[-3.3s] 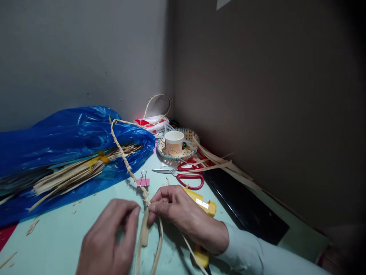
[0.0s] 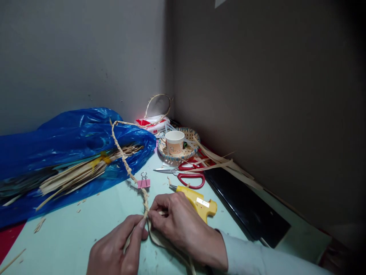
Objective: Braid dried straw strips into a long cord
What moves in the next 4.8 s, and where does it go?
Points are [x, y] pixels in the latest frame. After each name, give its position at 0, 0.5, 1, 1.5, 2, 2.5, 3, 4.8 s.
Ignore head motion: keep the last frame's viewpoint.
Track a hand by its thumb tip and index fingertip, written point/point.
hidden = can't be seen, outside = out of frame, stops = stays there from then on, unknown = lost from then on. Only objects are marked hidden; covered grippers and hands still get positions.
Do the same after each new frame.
right hand: [154, 214]/[152, 223] [146, 218]/[147, 229] [148, 217]/[150, 220] [151, 218]/[151, 229] [157, 220]/[165, 232] [154, 252]/[153, 259] [150, 221]/[154, 209] [157, 219]/[153, 236]

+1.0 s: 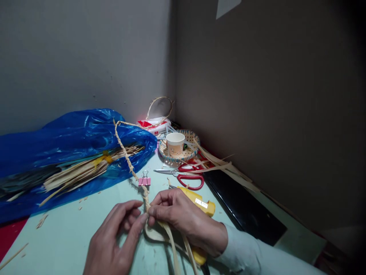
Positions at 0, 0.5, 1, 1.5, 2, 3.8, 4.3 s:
left hand: [150, 215]/[148, 210] [154, 210]/[151, 224] [152, 216]/[150, 226] [153, 213]/[153, 217] [153, 213]/[152, 214] unknown
right hand: [148, 215]/[150, 218] [151, 216]/[151, 227] [157, 218]/[164, 230] [153, 250]/[152, 257] [151, 218]/[154, 208] [157, 217]/[152, 234] [154, 213]/[154, 235]

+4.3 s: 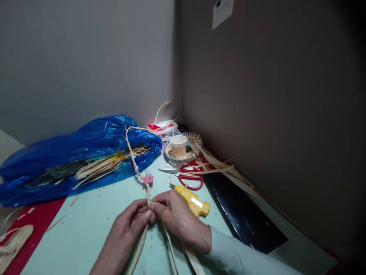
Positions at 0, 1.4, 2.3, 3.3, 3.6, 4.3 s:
left hand: [154, 208]/[153, 211] [151, 208]/[154, 211] [147, 212]/[149, 222] [150, 211]/[148, 219] [153, 208]/[153, 223] [152, 212]/[149, 226]
right hand: [152, 204]/[150, 222] [150, 212]/[153, 215] [153, 212]/[155, 220] [149, 211]/[151, 218] [152, 212]/[152, 222] [155, 237]/[148, 230]

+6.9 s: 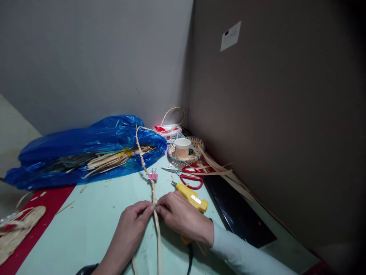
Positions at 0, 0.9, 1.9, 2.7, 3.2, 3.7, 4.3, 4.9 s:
left hand: [157, 204]/[155, 216] [156, 209]/[155, 212] [151, 214]/[147, 226] [150, 210]/[145, 226] [147, 213]/[148, 223] [150, 222]/[154, 225] [155, 224]/[156, 229] [155, 209]/[152, 219]
right hand: [159, 207]/[158, 218] [148, 226]/[152, 226] [154, 214]/[155, 220] [150, 210]/[148, 221] [153, 209]/[150, 214] [155, 211]/[156, 222] [151, 213]/[151, 223] [158, 211]/[160, 218]

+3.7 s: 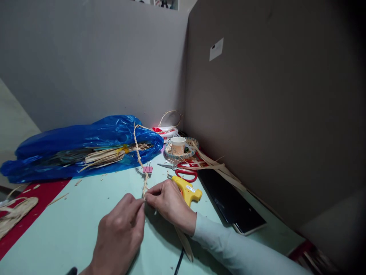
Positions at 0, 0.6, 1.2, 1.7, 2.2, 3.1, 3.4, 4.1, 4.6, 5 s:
left hand: [144, 204]/[148, 210] [149, 208]/[151, 216] [150, 196]/[146, 207] [150, 200]/[154, 203] unknown
right hand: [150, 198]/[150, 208] [146, 198]/[146, 207] [153, 198]/[155, 207] [152, 209]/[147, 211] [145, 202]/[149, 203] [148, 200]/[147, 208] stops

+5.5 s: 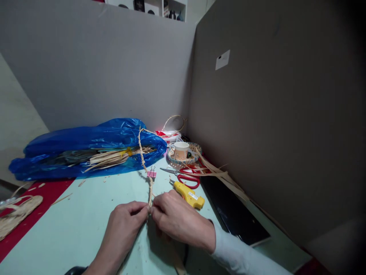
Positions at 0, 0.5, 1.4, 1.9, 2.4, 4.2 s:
left hand: [151, 206]/[155, 210] [150, 206]/[152, 210] [146, 206]/[146, 218] [143, 228]/[152, 222] [146, 229]/[152, 229] [154, 211]/[154, 207]
right hand: [153, 211]/[158, 227] [145, 228]/[145, 221] [151, 207]/[152, 219] [151, 206]/[149, 218] [151, 210]/[147, 216] [147, 206]/[146, 216]

